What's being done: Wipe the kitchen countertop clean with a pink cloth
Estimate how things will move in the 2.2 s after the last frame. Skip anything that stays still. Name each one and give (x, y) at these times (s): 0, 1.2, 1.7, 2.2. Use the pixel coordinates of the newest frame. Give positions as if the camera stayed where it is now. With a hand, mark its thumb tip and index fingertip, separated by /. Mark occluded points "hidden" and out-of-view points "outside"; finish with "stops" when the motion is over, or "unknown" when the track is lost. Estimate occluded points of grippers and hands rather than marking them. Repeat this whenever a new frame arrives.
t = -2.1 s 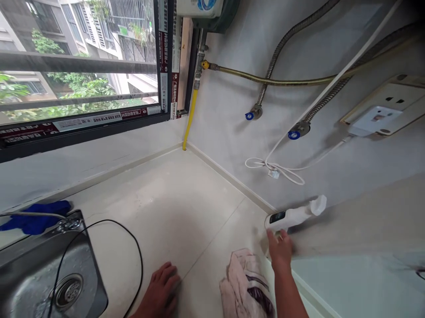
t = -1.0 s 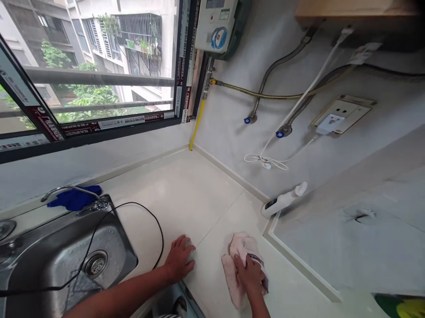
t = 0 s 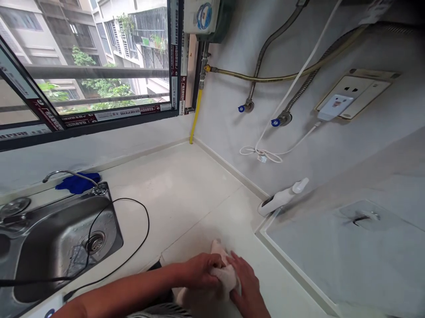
pink cloth: (224, 274) (180, 246) (210, 248) (216, 241)
left hand: (215, 288)/(219, 277) (176, 232)/(174, 230) (192, 238)/(197, 232) (169, 231)/(177, 225)
right hand: (232, 289)/(229, 263) (205, 236)/(203, 238) unknown

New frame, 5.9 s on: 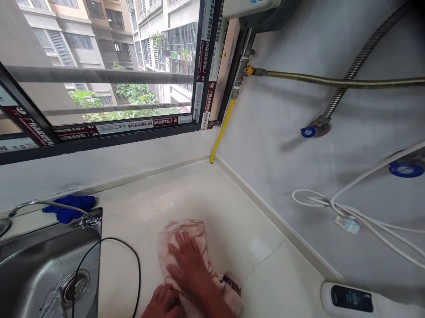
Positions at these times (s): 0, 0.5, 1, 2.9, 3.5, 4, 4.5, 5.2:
pink cloth: (194, 263) (272, 293) outside hidden outside outside outside outside
left hand: (179, 316)/(180, 311) outside outside outside/(168, 311) outside/(168, 310) outside/(167, 308) outside/(169, 311) outside/(168, 306)
right hand: (171, 260)/(172, 241) (275, 266)/(280, 256) outside unknown

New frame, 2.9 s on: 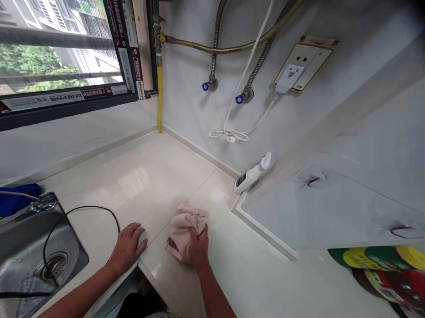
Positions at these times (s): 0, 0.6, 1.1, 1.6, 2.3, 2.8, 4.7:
pink cloth: hidden (224, 231) (207, 231) (269, 290) (159, 237) hidden (185, 161)
left hand: (145, 239)/(144, 232) (145, 239)/(144, 232) (144, 239)/(144, 231) (145, 240)/(145, 232) (143, 248)/(144, 230) (116, 244)/(117, 228) (94, 202)/(91, 197)

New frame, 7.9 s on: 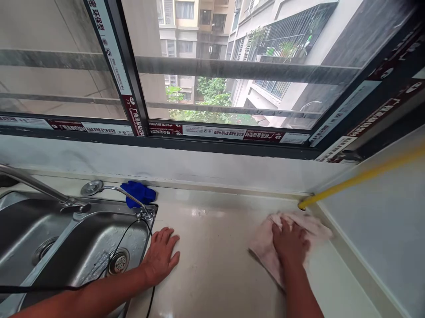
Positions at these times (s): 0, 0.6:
pink cloth: (287, 243) (193, 215)
right hand: (278, 225)/(283, 220) (187, 200)/(187, 193)

